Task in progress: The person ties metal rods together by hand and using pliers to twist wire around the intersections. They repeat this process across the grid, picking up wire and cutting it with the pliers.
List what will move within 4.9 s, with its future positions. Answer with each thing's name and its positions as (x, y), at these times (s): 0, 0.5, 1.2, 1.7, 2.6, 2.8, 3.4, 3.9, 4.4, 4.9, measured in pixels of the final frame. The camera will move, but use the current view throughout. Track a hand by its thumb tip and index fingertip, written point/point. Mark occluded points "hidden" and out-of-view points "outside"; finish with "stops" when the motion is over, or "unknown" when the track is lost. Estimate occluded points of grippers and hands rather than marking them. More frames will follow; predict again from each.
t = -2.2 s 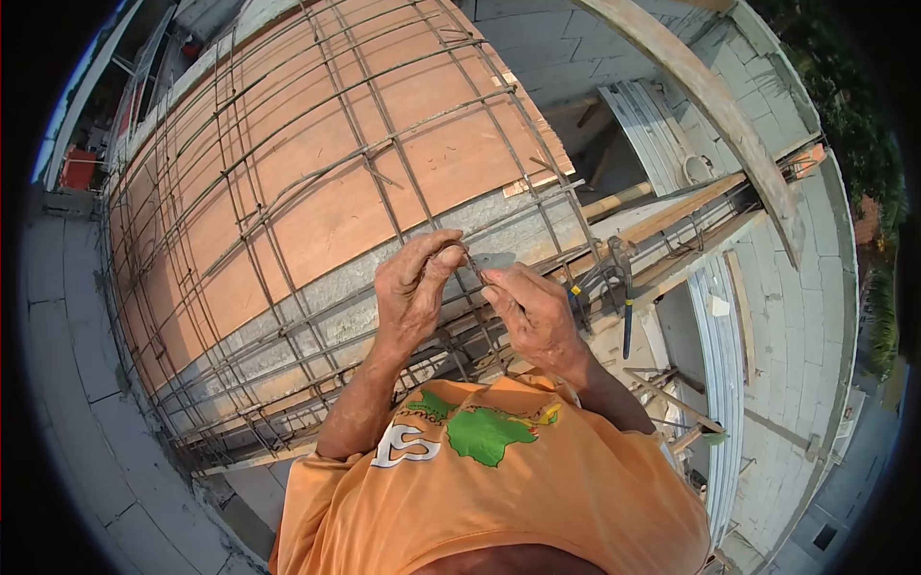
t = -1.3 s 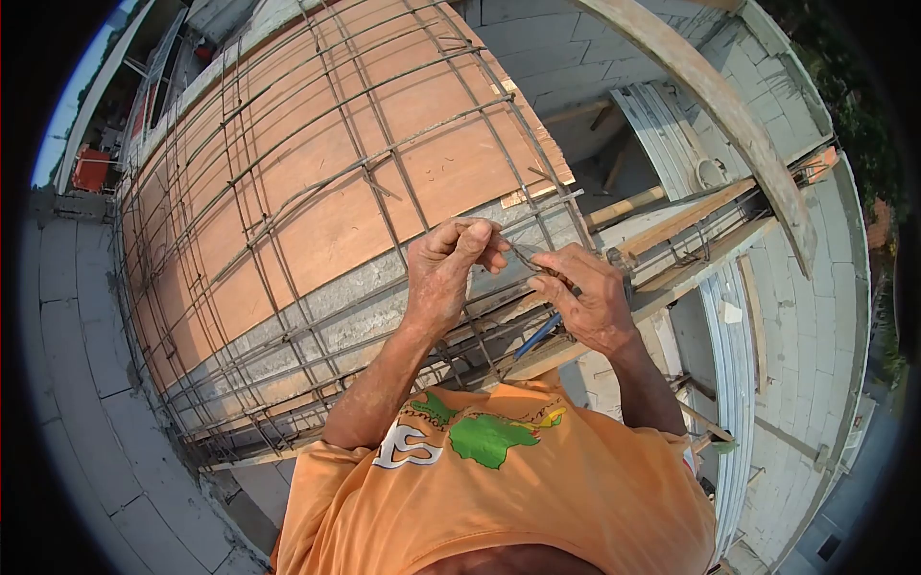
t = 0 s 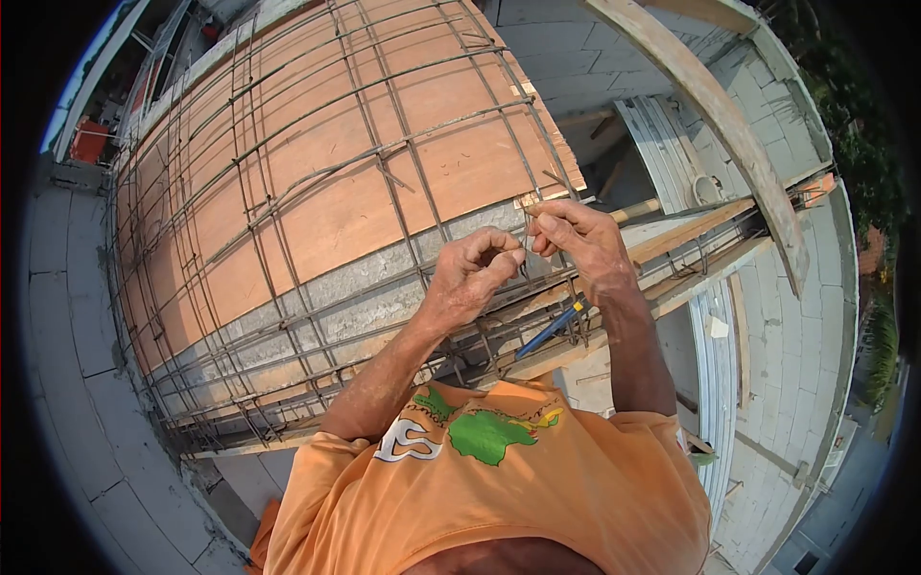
thin metal tie wire: (525, 240) (504, 234) (497, 221) (485, 206) (480, 208) (483, 216) (484, 224) (465, 217) (462, 231) (461, 241)
left hand: (514, 250)/(513, 252) (492, 236)/(489, 238) (483, 223)/(482, 225) (468, 217)/(468, 221) (464, 220)/(472, 217) (467, 223)/(475, 223) (473, 233)/(477, 232) (463, 226)/(456, 218) (452, 239)/(451, 248) (452, 243)/(451, 252)
right hand: (541, 217)/(530, 212) (516, 218)/(517, 228) (501, 219)/(497, 227) (498, 213)/(498, 207) (502, 210)/(487, 199) (503, 212)/(489, 203) (493, 220)/(485, 215) (478, 225)/(480, 220) (471, 228)/(476, 226) (473, 236)/(475, 232)

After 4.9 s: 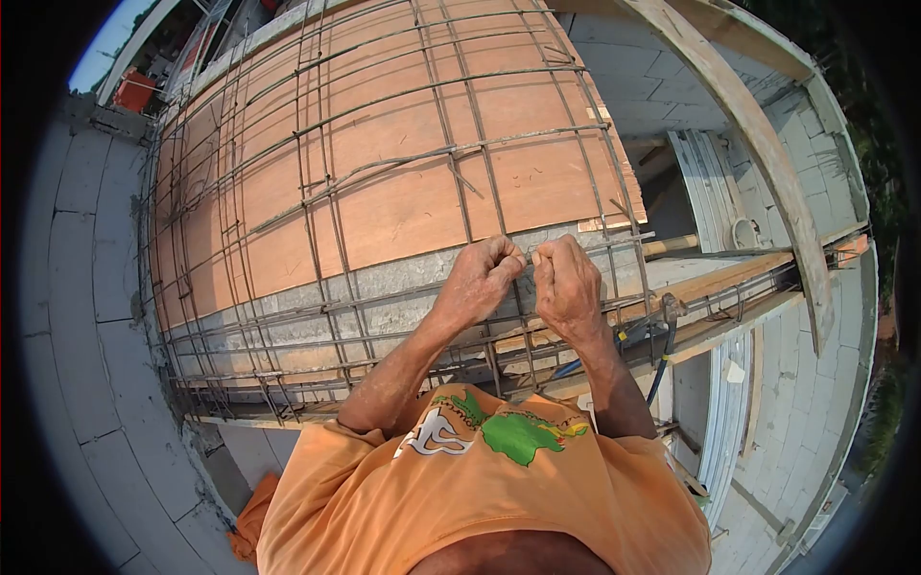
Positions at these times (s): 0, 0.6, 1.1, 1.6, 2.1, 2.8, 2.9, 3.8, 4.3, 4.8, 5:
thin metal tie wire: (528, 257) (514, 233) (512, 235) (513, 243) (507, 225) (517, 223) (512, 223) (497, 229) (498, 229) (494, 237) (500, 237)
left hand: (519, 257)/(516, 266) (508, 236)/(507, 243) (501, 232)/(500, 241) (503, 240)/(502, 250) (489, 216)/(491, 229) (512, 236)/(513, 234) (506, 237)/(509, 238) (483, 250)/(481, 256) (469, 239)/(471, 247) (485, 244)/(476, 247) (488, 250)/(482, 252)
right hand: (541, 254)/(545, 251) (528, 244)/(532, 239) (526, 238)/(528, 230) (521, 245)/(524, 239) (535, 242)/(540, 220) (519, 242)/(516, 244) (518, 241)/(514, 245) (511, 233)/(514, 238) (523, 227)/(523, 224) (510, 232)/(507, 214) (514, 232)/(510, 219)

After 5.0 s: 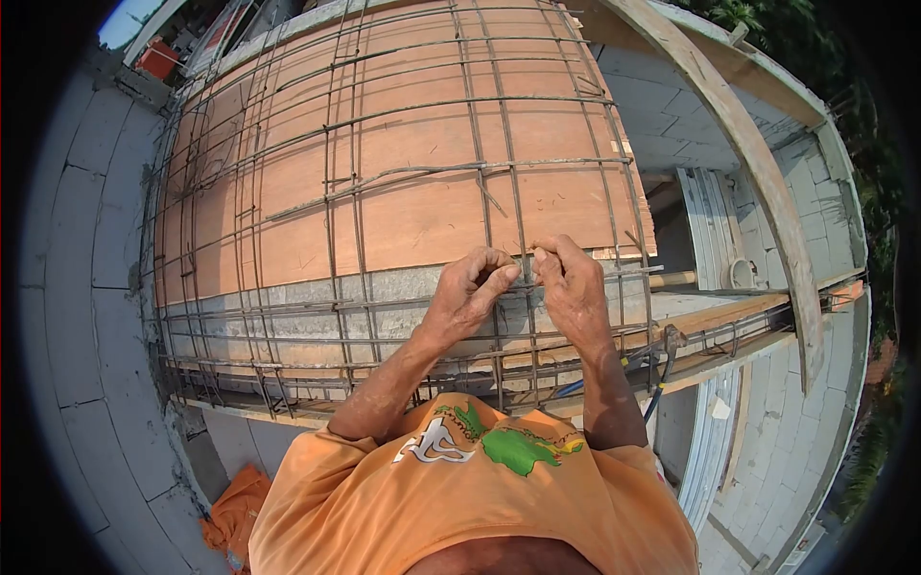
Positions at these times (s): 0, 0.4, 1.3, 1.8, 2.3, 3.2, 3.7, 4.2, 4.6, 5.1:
thin metal tie wire: (525, 256) (521, 260) (517, 258) (523, 266) (512, 261) (511, 259) (502, 279) (559, 297) (598, 303) (697, 277)
left hand: (513, 268)/(506, 269) (516, 270)/(519, 274) (509, 263)/(510, 269) (512, 268)/(506, 284) (509, 266)/(503, 280) (483, 255)/(486, 268) (471, 240)/(477, 246) (546, 252)/(548, 258) (593, 260)/(592, 267) (640, 282)/(634, 259)
right hand: (539, 253)/(536, 240) (533, 263)/(532, 242) (527, 262)/(524, 255) (537, 258)/(539, 244) (525, 270)/(526, 265) (538, 235)/(533, 241) (566, 265)/(587, 234) (580, 319)/(575, 294) (599, 316)/(604, 306) (714, 302)/(711, 290)

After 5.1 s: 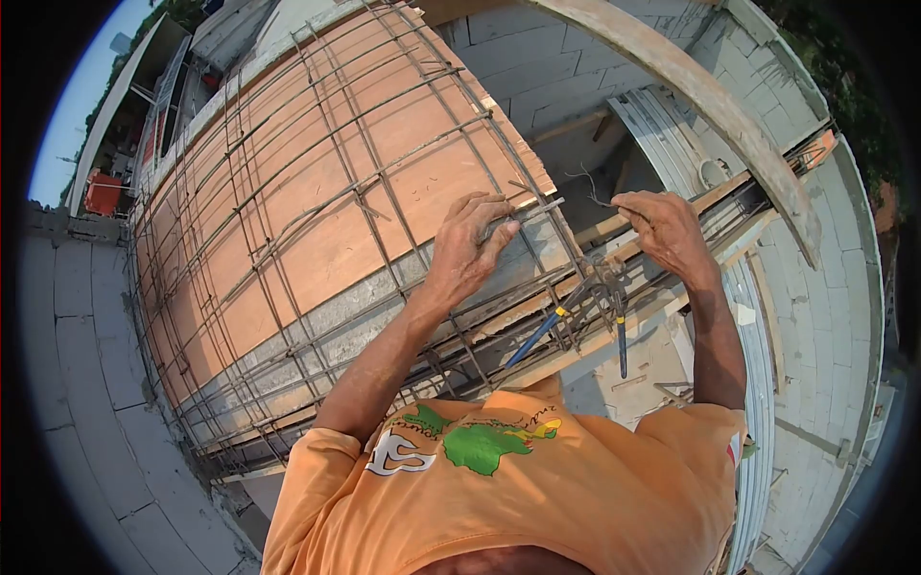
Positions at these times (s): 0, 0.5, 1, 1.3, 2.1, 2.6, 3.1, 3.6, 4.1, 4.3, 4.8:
thin metal tie wire: (594, 193) (586, 233) (573, 236) (582, 223) (576, 219) (557, 214) (553, 218) (566, 229) (558, 211) (559, 210) (548, 215)
left hand: (519, 226)/(510, 205) (524, 220)/(519, 207) (522, 210)/(522, 197) (518, 212)/(518, 196) (518, 209)/(516, 193) (521, 213)/(522, 199) (521, 216)/(523, 203) (516, 210)/(523, 201) (516, 214)/(527, 199) stops
right hand: (627, 210)/(617, 199) (618, 223)/(604, 217) (601, 227)/(590, 225) (612, 216)/(600, 211) (610, 213)/(600, 204) (593, 203)/(572, 206) (578, 217)/(564, 216) (580, 226)/(583, 227) (589, 204)/(584, 208) (588, 204)/(583, 206) (560, 214)/(562, 216)

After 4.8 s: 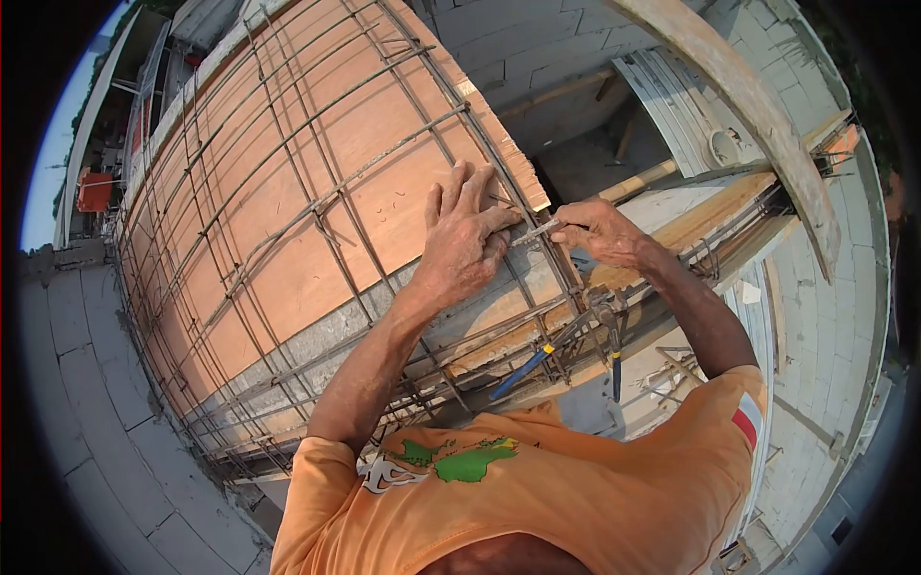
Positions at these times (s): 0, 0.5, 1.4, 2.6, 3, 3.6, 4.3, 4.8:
left hand: (502, 238)/(517, 219) (500, 241)/(515, 229) (526, 251)/(501, 234) (507, 218)/(502, 214) (515, 234)/(505, 230) (511, 224)/(509, 218) (541, 236)/(538, 235) (555, 232)/(546, 232)

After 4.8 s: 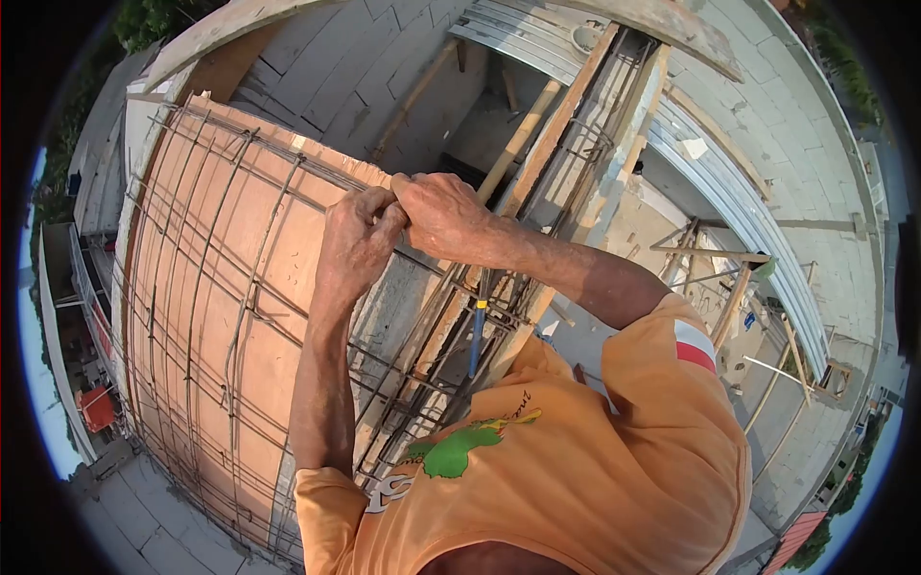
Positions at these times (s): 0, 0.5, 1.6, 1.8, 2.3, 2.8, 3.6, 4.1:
thin metal tie wire: (394, 200) (395, 215) (394, 214) (397, 215) (399, 213) (397, 216) (402, 221) (413, 220)
left hand: (399, 204)/(399, 209) (391, 234)/(383, 216) (419, 236)/(399, 226) (422, 235)/(402, 224) (395, 227)/(394, 226) (374, 217)/(379, 226) (398, 225)/(396, 221) (398, 213)/(382, 226)
right hand: (412, 214)/(413, 198) (399, 193)/(411, 191) (390, 196)/(400, 208) (392, 197)/(402, 208) (398, 206)/(406, 202) (405, 220)/(409, 213) (422, 227)/(411, 215) (426, 233)/(421, 229)

